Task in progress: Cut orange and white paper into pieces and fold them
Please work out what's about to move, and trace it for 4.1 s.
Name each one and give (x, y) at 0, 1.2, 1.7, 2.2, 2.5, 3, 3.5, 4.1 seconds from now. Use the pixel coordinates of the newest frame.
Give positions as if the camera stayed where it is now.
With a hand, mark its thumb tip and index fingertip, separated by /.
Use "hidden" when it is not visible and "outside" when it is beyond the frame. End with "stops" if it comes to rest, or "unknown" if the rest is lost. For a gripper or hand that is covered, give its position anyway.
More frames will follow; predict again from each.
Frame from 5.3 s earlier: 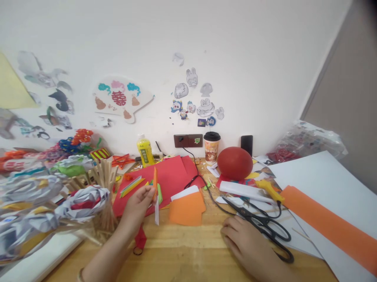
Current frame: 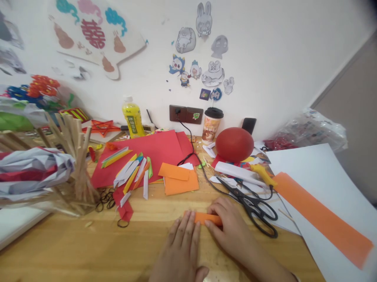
small orange paper piece: (204, 219) (205, 219) (200, 219) (200, 225) (200, 232) (197, 232) (195, 227) (199, 226)
left hand: (206, 263)/(201, 224) (197, 261)/(202, 225) (185, 224)/(186, 206) (191, 229)/(195, 232) (200, 238)/(200, 239) (196, 234)/(202, 241) (196, 235)/(186, 247) (198, 246)/(199, 254)
right hand: (211, 221)/(210, 220) (219, 217)/(220, 210) (213, 221)/(214, 213) (216, 217)/(208, 220) (211, 230)/(204, 238) (201, 240)/(204, 247) (203, 239)/(202, 249) (204, 243)/(206, 248)

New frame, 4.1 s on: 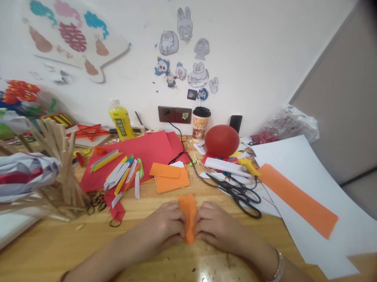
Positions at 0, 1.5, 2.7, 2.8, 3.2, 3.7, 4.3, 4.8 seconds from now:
small orange paper piece: (188, 219) (188, 209) (187, 211) (187, 211) (188, 212) (190, 209) (195, 229) (190, 218)
left hand: (187, 236)/(189, 243) (187, 224)/(185, 229) (185, 225)/(184, 220) (184, 225)/(185, 219) (186, 225)/(185, 219) (177, 215)/(183, 211) (183, 233)/(195, 237) (187, 230)/(190, 236)
right hand: (194, 233)/(196, 238) (196, 226)/(195, 225) (192, 229)/(193, 221) (197, 224)/(193, 220) (188, 235)/(193, 219) (203, 220)/(202, 208) (204, 215)/(203, 214) (198, 228)/(194, 232)

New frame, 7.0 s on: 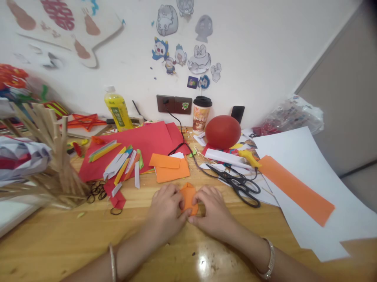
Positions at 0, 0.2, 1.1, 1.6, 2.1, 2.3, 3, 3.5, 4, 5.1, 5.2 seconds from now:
small orange paper piece: (189, 199) (189, 200) (191, 201) (196, 203) (193, 200) (192, 199) (191, 197) (191, 196) (191, 196) (187, 194) (189, 193)
left hand: (187, 208)/(183, 209) (187, 209)/(182, 209) (175, 192)/(182, 190) (180, 205)/(190, 202) (182, 204)/(184, 209) (183, 202)/(185, 209) (180, 198)/(179, 202) (185, 204)/(195, 202) (174, 202)/(183, 203) (178, 203)/(182, 184) (178, 200)/(182, 192)
right hand: (191, 217)/(195, 207) (194, 212)/(195, 206) (198, 216)/(199, 206) (211, 208)/(202, 207) (205, 206)/(205, 208) (203, 204)/(203, 207) (202, 201)/(204, 203) (202, 201)/(205, 199) (204, 202)/(205, 198) (201, 202)/(197, 202) (201, 200)/(198, 201)

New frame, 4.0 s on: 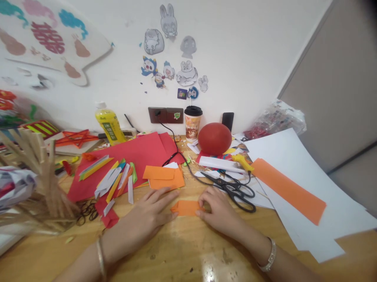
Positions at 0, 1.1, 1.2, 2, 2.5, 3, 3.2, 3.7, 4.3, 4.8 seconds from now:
left hand: (169, 216)/(179, 215) (174, 217)/(177, 196) (173, 213)/(178, 203) (171, 210)/(175, 212) (175, 207)/(179, 210) (174, 205)/(176, 205) (178, 208)/(189, 204) (166, 214)/(180, 208) (181, 213)/(184, 214) (178, 207)/(182, 209)
right hand: (200, 212)/(201, 208) (197, 213)/(194, 213) (197, 211)/(194, 212) (197, 208)/(194, 210) (198, 205)/(199, 207) (199, 201)/(199, 205) (199, 201)/(199, 201) (200, 201)/(199, 198) (194, 207)/(192, 206) (194, 204)/(192, 205)

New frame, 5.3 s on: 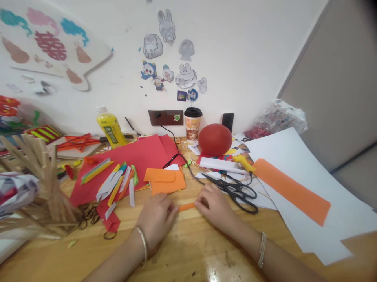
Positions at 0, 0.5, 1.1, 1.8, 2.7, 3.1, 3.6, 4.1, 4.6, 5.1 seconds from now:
small orange paper piece: (187, 207) (190, 206) (186, 209) (182, 211) (123, 184) stops
small orange paper piece: (160, 175) (160, 175) (160, 175) (160, 175) (158, 179) (160, 178) (160, 186) (190, 220) (186, 222) (181, 224)
left hand: (177, 205)/(173, 214) (187, 232)/(192, 209) (173, 258)/(177, 219) (171, 219)/(172, 219) (154, 195)/(160, 192) (150, 189)/(154, 179) (155, 189)/(156, 183) (185, 224)/(186, 216) (182, 237)/(186, 238) unknown
right hand: (198, 201)/(200, 205) (193, 205)/(192, 208) (212, 206)/(197, 204) (201, 210)/(190, 206) (204, 204)/(193, 201) (203, 204)/(194, 202) (202, 203)/(194, 203) (198, 229)/(188, 213) (195, 227)/(197, 230) (193, 218)/(190, 219)

